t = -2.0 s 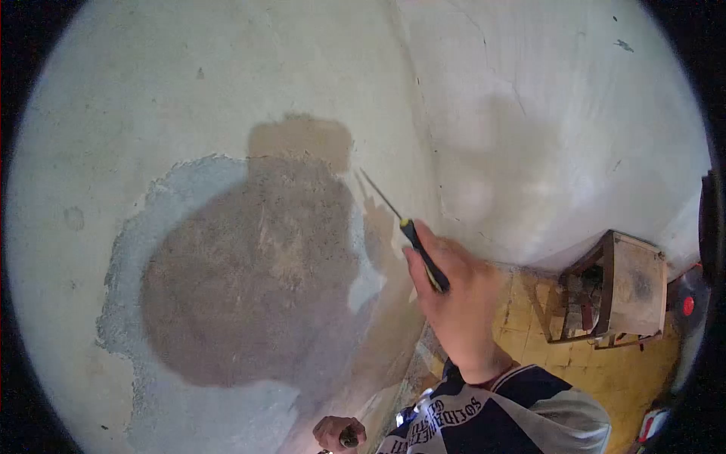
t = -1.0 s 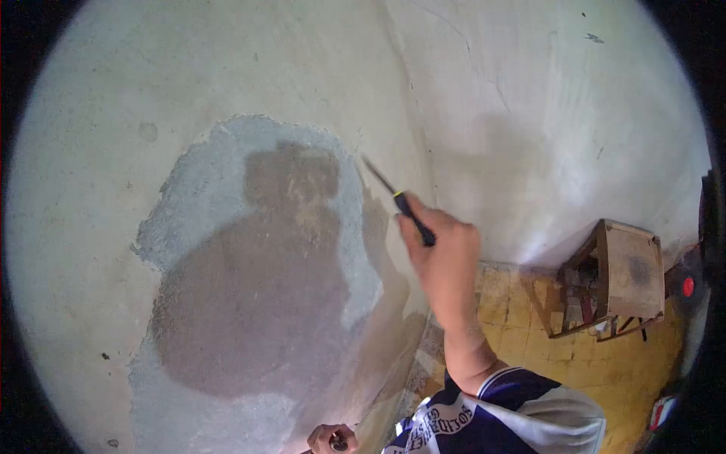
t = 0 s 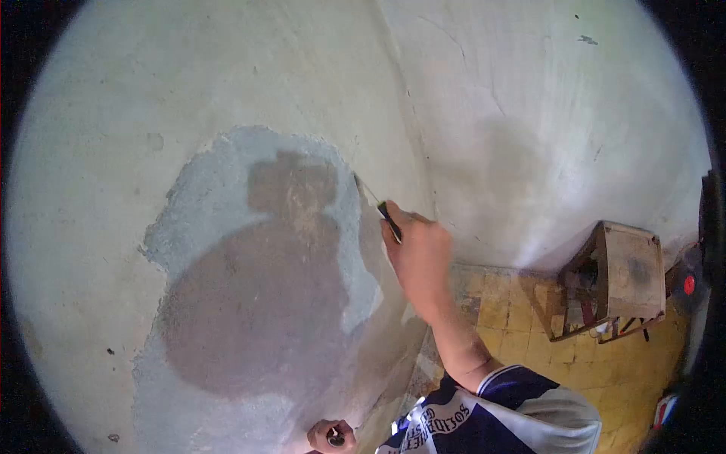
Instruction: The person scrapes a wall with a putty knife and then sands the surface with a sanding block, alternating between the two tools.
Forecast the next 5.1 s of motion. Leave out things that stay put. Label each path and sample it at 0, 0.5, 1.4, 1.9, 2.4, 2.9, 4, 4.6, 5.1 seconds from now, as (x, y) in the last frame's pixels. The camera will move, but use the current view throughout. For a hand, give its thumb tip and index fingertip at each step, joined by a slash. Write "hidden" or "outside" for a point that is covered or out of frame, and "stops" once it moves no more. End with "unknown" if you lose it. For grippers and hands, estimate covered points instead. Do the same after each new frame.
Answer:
putty knife with black and yellow handle: (382, 209) (409, 199) (409, 205) (424, 248) (468, 270) (457, 242) (375, 192) (382, 184) (392, 209)
small gray-brown sanding block: (335, 436) (342, 437) (353, 407) (388, 364) (415, 368) (473, 390) (468, 327) (474, 349) (478, 358)
left hand: (340, 421)/(335, 423) (347, 420)/(344, 423) (371, 398)/(348, 399) (397, 353)/(385, 354) (422, 358)/(415, 358) (477, 386)/(468, 386) (468, 323)/(464, 329) (474, 344)/(470, 348) (479, 353)/(474, 359)
right hand: (388, 223)/(393, 207) (406, 210)/(411, 197) (417, 217)/(419, 205) (432, 256)/(435, 246) (473, 274)/(475, 265) (473, 255)/(475, 228) (401, 238)/(408, 220) (409, 235)/(420, 216) (411, 261)/(414, 239)

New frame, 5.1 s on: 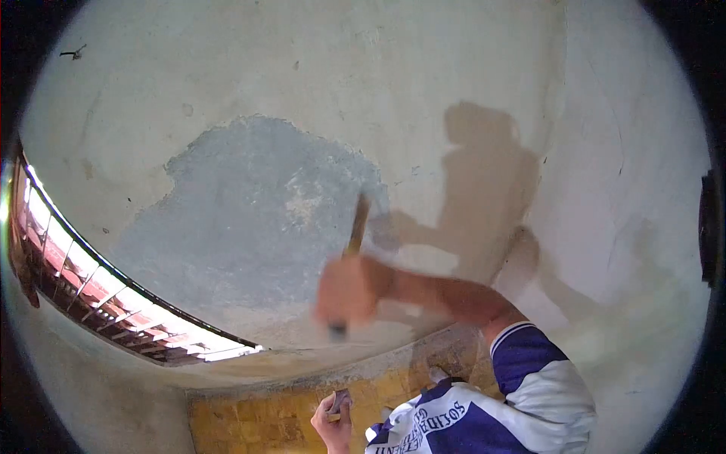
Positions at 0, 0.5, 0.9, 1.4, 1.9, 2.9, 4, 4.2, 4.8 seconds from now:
putty knife with black and yellow handle: (351, 259) (353, 284) (362, 237) (362, 248) (355, 289) (366, 244) (360, 271) (373, 239) (364, 249)
left hand: (344, 400)/(337, 399) (347, 399)/(339, 396) (345, 402)/(338, 399) (345, 399)/(338, 396) (346, 395)/(338, 392) (346, 389)/(339, 387) (345, 388)/(340, 385) stops
right hand: (316, 304)/(336, 295) (318, 331)/(345, 324) (323, 280)/(351, 281) (322, 298)/(354, 288) (325, 337)/(355, 328) (331, 308)/(357, 299) (334, 315)/(365, 315) (335, 301)/(364, 301) (334, 292)/(366, 293)

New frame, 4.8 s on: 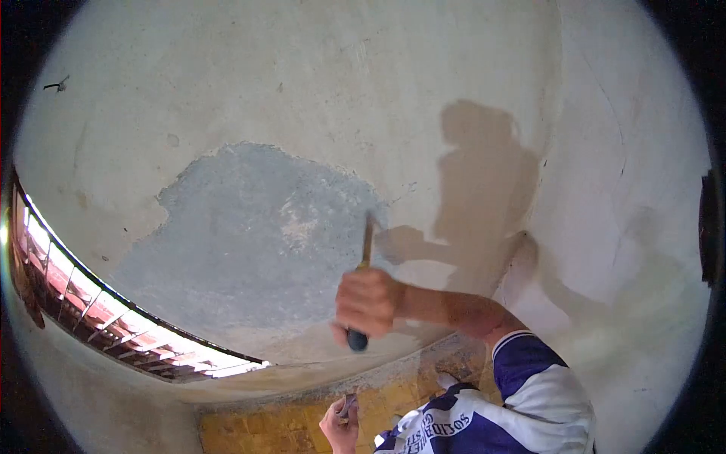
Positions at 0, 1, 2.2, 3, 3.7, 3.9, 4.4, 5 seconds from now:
putty knife with black and yellow handle: (363, 274) (370, 269) (360, 318) (359, 307) (378, 273) (380, 265) (379, 305) (383, 256)
small gray-brown sanding block: (347, 406) (350, 405) (349, 410) (351, 402) (361, 396) (368, 394) (367, 401) (358, 401)
left hand: (356, 404)/(349, 399) (356, 403)/(349, 400) (359, 401)/(349, 398) (357, 399)/(349, 394) (367, 394)/(358, 391) (372, 393)/(363, 391) (375, 395)/(367, 395) (362, 403)/(356, 397)
right hand: (334, 317)/(366, 317) (337, 316)/(363, 312) (333, 350)/(359, 342) (335, 350)/(361, 345) (344, 309)/(372, 311) (345, 320)/(371, 318) (350, 330)/(365, 324) (353, 296)/(363, 294)

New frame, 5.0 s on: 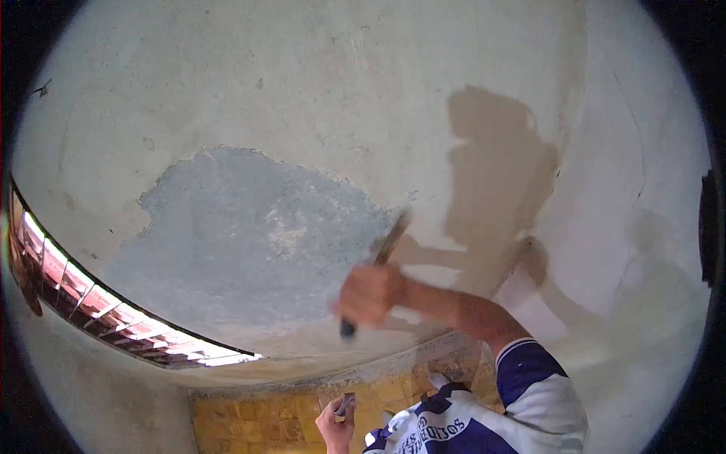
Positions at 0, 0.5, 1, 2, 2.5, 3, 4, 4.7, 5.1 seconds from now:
putty knife with black and yellow handle: (377, 268) (368, 274) (358, 308) (491, 417) (478, 374) (439, 334) (402, 292) (447, 306) (394, 308)
small gray-brown sanding block: (345, 406) (336, 408) (330, 408) (343, 407) (378, 383) (388, 372) (381, 389) (352, 370) (286, 358)
left hand: (349, 408)/(343, 402) (341, 407)/(332, 404) (339, 407)/(331, 403) (357, 410)/(352, 404) (389, 383)/(387, 377) (400, 367)/(400, 375) (394, 383)/(386, 382) (362, 365)/(360, 363) (301, 348)/(290, 350)
right hand: (342, 308)/(352, 307) (331, 305)/(353, 307) (337, 308)/(353, 310) (489, 415)/(495, 417) (478, 374)/(484, 367) (423, 345)/(432, 335) (375, 318)/(380, 312) (452, 334)/(467, 308) (383, 338)/(401, 305)

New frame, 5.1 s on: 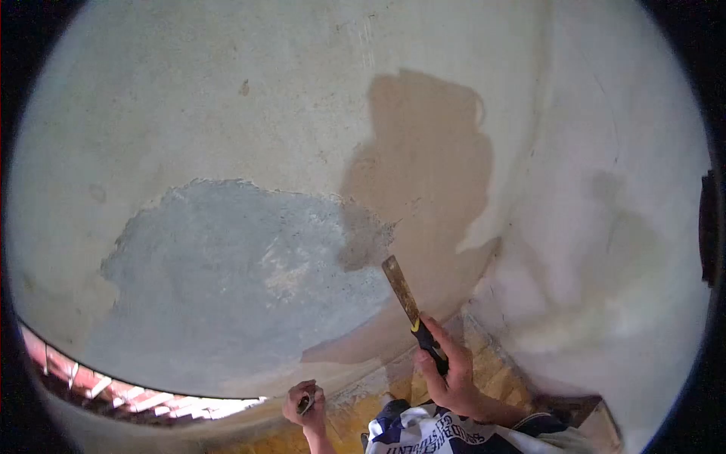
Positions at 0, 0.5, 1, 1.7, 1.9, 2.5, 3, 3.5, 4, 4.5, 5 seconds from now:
putty knife with black and yellow handle: (419, 325) (429, 359) (373, 365) (374, 317) (396, 304) (399, 285) (408, 341) (467, 359) (500, 353) (484, 338) (468, 369)
small gray-brown sanding block: (305, 401) (273, 398) (289, 401) (317, 421) (343, 423) (371, 433) (356, 426) (395, 348) (463, 317) (405, 342) (407, 414)
left hand: (317, 386)/(307, 391) (290, 381)/(277, 386) (309, 385)/(297, 395) (336, 403)/(332, 403) (356, 406)/(347, 409) (385, 416)/(369, 429) (378, 412)/(356, 419) (384, 337)/(375, 296) (476, 315)/(476, 285) (417, 339)/(414, 342) (407, 412)/(403, 407)
right hand: (417, 357)/(425, 319) (409, 379)/(431, 381) (334, 430)/(354, 399) (346, 400)/(360, 366) (372, 391)/(382, 354) (381, 365)/(378, 345) (391, 367)/(402, 336) (454, 366)/(459, 353) (488, 357)/(495, 354) (475, 348)/(478, 339) (458, 379)/(462, 369)

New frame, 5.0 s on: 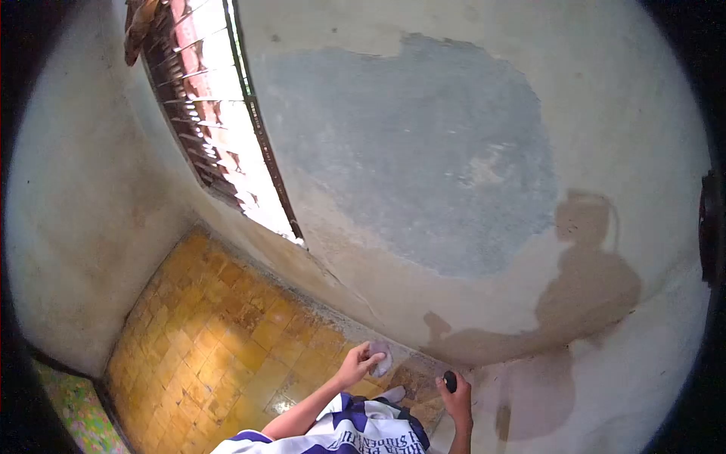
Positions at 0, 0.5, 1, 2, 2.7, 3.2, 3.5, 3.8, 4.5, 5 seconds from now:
putty knife with black and yellow handle: (450, 381) (433, 403) (446, 422) (448, 422) (445, 427) (451, 450) (478, 426) (512, 391) (508, 279) (500, 269)
small gray-brown sanding block: (379, 359) (291, 209) (274, 62) (293, 169) (407, 263) (505, 333) (510, 231) (509, 356) (451, 380) (405, 377)
left hand: (383, 357)/(383, 352) (293, 202)/(286, 207) (302, 56)/(277, 35) (308, 176)/(300, 158) (407, 278)/(406, 269) (492, 344)/(507, 334) (509, 253)/(513, 232) (512, 356)/(516, 347) (451, 375)/(448, 372) (400, 368)/(398, 369)
right hand: (438, 379)/(446, 378) (419, 402)/(429, 403) (433, 420)/(442, 413) (435, 418)/(446, 418) (434, 425)/(445, 422) (444, 447)/(451, 446) (471, 426)/(474, 423) (505, 392)/(510, 389) (465, 315)/(481, 307) (457, 285)/(467, 281)

